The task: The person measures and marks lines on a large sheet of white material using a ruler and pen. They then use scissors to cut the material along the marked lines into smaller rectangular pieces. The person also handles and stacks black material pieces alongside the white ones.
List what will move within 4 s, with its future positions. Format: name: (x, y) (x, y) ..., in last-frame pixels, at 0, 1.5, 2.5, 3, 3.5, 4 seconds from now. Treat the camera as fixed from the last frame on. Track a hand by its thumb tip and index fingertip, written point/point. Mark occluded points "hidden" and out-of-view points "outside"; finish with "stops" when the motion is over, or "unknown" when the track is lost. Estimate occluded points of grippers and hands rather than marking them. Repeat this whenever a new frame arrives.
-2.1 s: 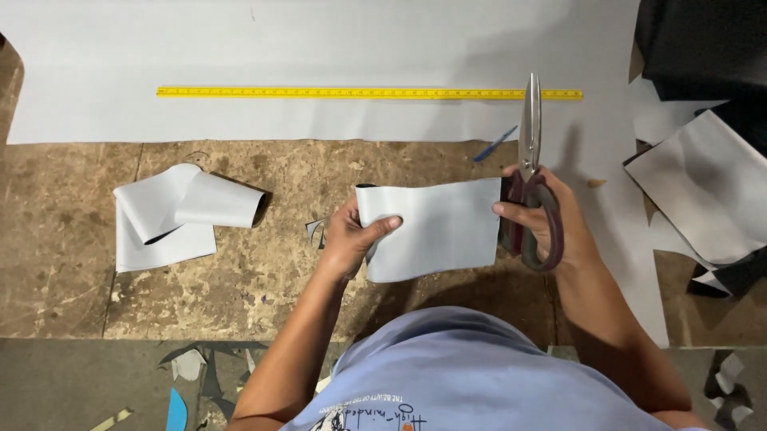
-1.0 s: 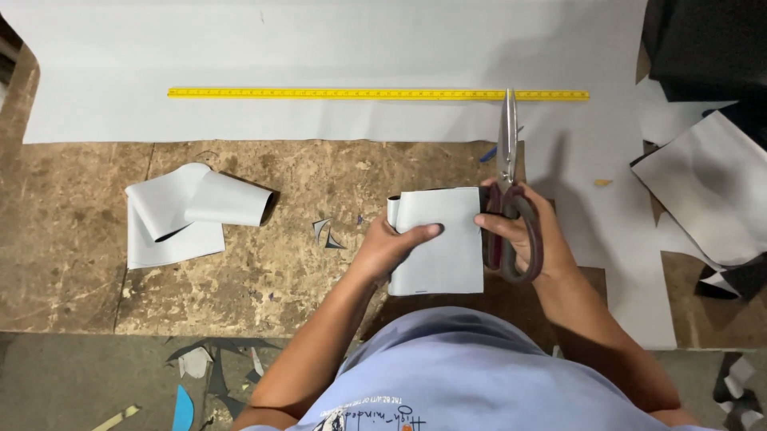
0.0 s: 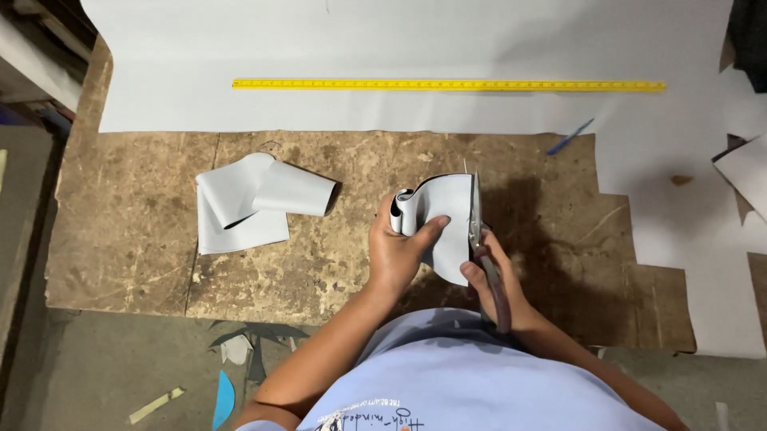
large scissors with maroon handles: (481, 245) (467, 256) (468, 245) (470, 241) (467, 243) (463, 250)
long white strip with rounded corners: (437, 221) (400, 234) (415, 216) (422, 216) (415, 218) (402, 226)
left hand: (451, 221)/(416, 200) (405, 244)/(390, 195) (429, 213)/(389, 181) (435, 207)/(394, 178) (423, 214)/(389, 178) (409, 228)/(386, 194)
right hand: (450, 254)/(461, 218) (448, 279)/(453, 255) (451, 262)/(448, 233) (453, 258)/(448, 235) (450, 261)/(454, 245) (445, 269)/(454, 249)

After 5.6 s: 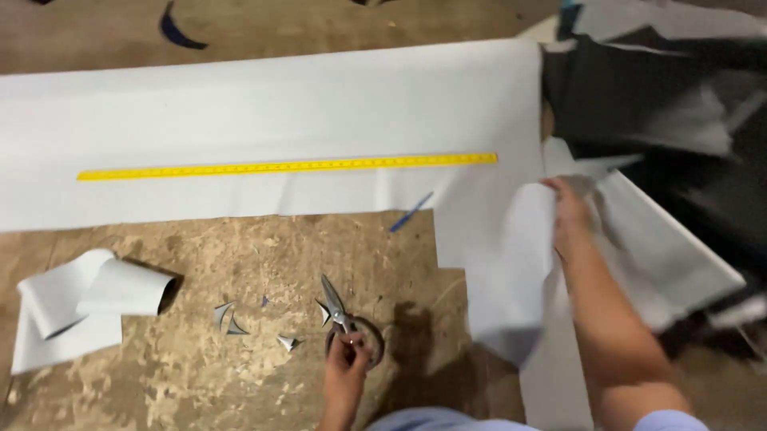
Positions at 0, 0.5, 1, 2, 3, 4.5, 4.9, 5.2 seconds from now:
long white strip with rounded corners: (525, 269) hidden hidden (311, 412) (261, 422) outside (361, 304) (351, 274)
second white strip with rounded corners: (58, 293) (58, 293) (58, 293) (82, 285) hidden hidden hidden hidden
black leather panel: hidden hidden hidden (308, 307) (213, 347) (299, 321) (261, 327) (263, 315)
left hand: (367, 346)/(361, 338) (360, 344)/(354, 354) (278, 351)/(270, 347) (82, 299)/(73, 278) (243, 409)/(227, 412) (184, 378)/(168, 384) (178, 378)/(166, 383) (198, 345)/(189, 343)
right hand: (546, 181)/(547, 184) (544, 141)/(533, 107) (529, 180)/(528, 171) (285, 401)/(302, 376) outside/(227, 411) (405, 428)/(393, 415) (346, 235)/(339, 226) (339, 274)/(343, 244)

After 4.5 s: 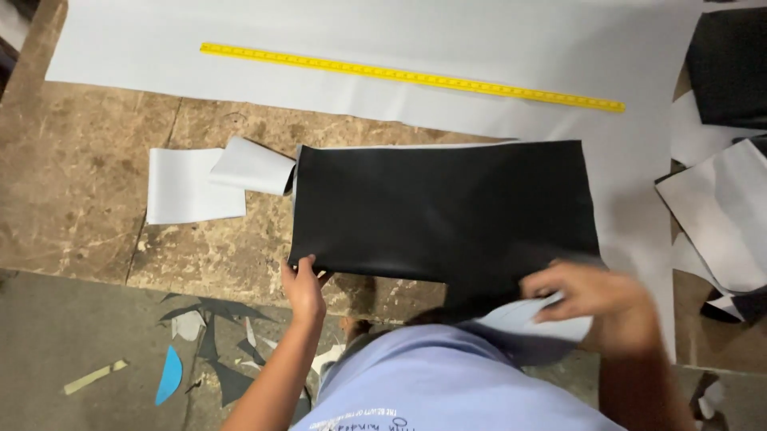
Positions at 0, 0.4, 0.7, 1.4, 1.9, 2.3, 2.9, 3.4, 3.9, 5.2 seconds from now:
long white strip with rounded corners: (527, 329) (462, 221) (456, 192) hidden hidden hidden hidden hidden hidden hidden
wide folded white piece: (194, 186) (194, 186) (194, 186) (194, 186) (194, 186) (212, 186) (186, 105) (391, 203) (397, 211) (694, 260)
small tapered folded white piece: (253, 166) (253, 166) (253, 166) (253, 166) (253, 166) (253, 166) (253, 166) (253, 166) (268, 174) hidden
black leather panel: (443, 212) (416, 209) (412, 202) (501, 205) (425, 166) stops
left hand: (315, 249)/(286, 257) (317, 246)/(289, 254) (329, 223)/(308, 224) (441, 202)/(427, 209) (343, 147)/(339, 144) (200, 174)/(196, 144) (163, 147)/(155, 128) (348, 199)/(347, 187) (252, 182)/(231, 171) (604, 258)/(553, 232)
right hand: (536, 320)/(522, 309) (461, 152)/(454, 142) (445, 190)/(453, 161) (450, 282)/(456, 280) (428, 269)/(423, 258) (454, 253)/(451, 244) (461, 255)/(458, 246) (461, 226)/(470, 228) (446, 223)/(449, 219) (735, 190)/(732, 180)

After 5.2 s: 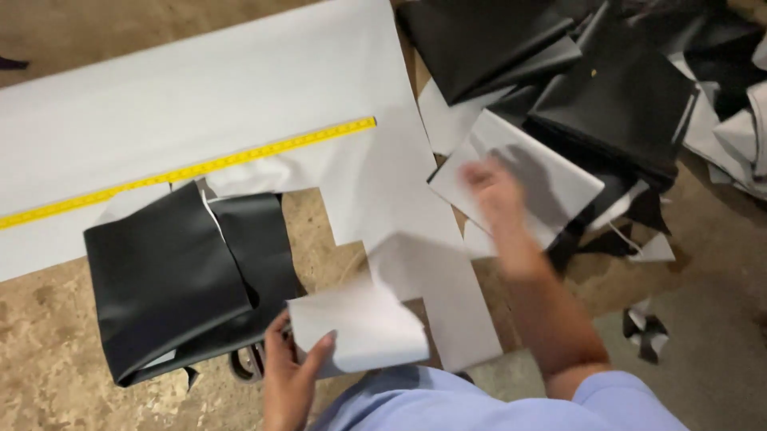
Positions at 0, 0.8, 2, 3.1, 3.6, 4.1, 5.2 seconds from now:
wide folded white piece: (357, 329) (331, 365) outside (339, 334) (257, 219) hidden hidden
black leather panel: (192, 278) (192, 278) (192, 278) (192, 278) (192, 278) (192, 278) (232, 277)
folded black leather piece: (617, 102) (617, 102) (617, 102) (176, 276) (12, 278) (11, 332) (173, 283)
left hand: (327, 332)/(292, 313) (318, 371)/(306, 326) outside/(154, 366) (237, 346)/(234, 307) outside outside (148, 338)/(156, 319)

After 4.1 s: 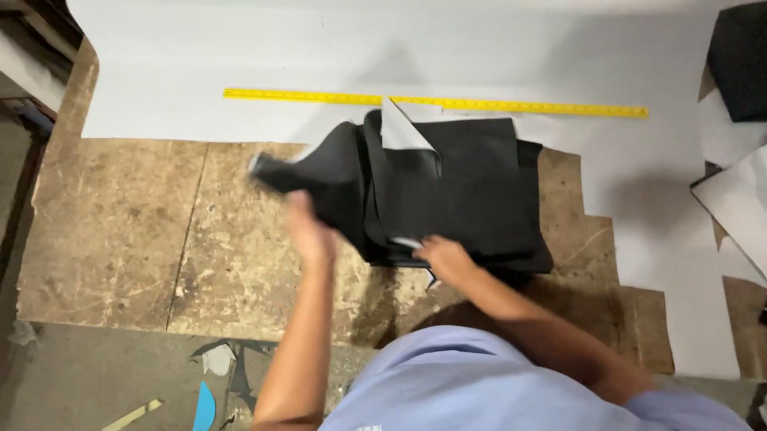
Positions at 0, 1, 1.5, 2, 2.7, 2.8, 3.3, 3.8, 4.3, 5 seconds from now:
large scissors with maroon handles: (482, 279) (482, 279) (482, 279) (482, 279) (482, 279) (482, 279) (484, 274) (496, 283) (629, 307) (649, 230)
blue pen: hidden hidden hidden (498, 163) (498, 163) (498, 163) hidden hidden hidden (659, 232)
large white sheet: (425, 66) (425, 66) (425, 66) (425, 66) (425, 66) (425, 66) (425, 66) (426, 81) (426, 92) (428, 205)
black leather panel: (509, 210) (469, 208) (510, 144) hidden hidden hidden hidden hidden (528, 10) (528, 10)
folded black leather piece: (348, 180) (461, 189) (533, 89) outside hidden hidden hidden hidden outside outside
left hand: (309, 184)/(307, 186) (410, 231)/(402, 218) (494, 54)/(492, 50) outside (437, 177)/(441, 150) (437, 161)/(438, 144) (436, 158)/(438, 146) (438, 137)/(433, 135) (455, 182)/(451, 162) (454, 322)/(456, 315)
right hand: (425, 253)/(419, 255) (509, 286)/(498, 284) (604, 276)/(600, 270) (643, 243)/(635, 236) (539, 195)/(531, 192) (498, 204)/(487, 195) (488, 283)/(492, 264) (508, 305)/(515, 270) (621, 323)/(636, 311) (642, 241)/(659, 226)

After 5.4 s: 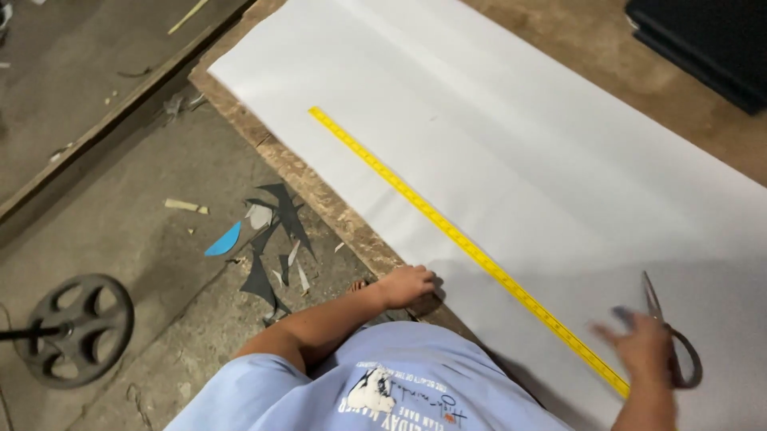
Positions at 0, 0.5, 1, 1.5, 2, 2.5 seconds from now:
yellow ruler: (470, 249) (390, 184) (291, 74) (301, 76) (296, 73) (280, 57)
blue pen: (626, 317) (518, 284) (468, 204) (288, 93) (289, 87) (326, 105)
large white sheet: (503, 204) (458, 153) stops
left hand: (431, 295)/(436, 289) (326, 147)/(326, 143) (253, 63)/(252, 57) (257, 56)/(249, 47) (256, 56)/(243, 40) (251, 57)/(242, 42)
right hand: (591, 325)/(619, 313) (502, 291)/(519, 285) (462, 205)/(470, 207) (286, 102)/(294, 100) (291, 94)/(295, 94) (331, 107)/(335, 98)

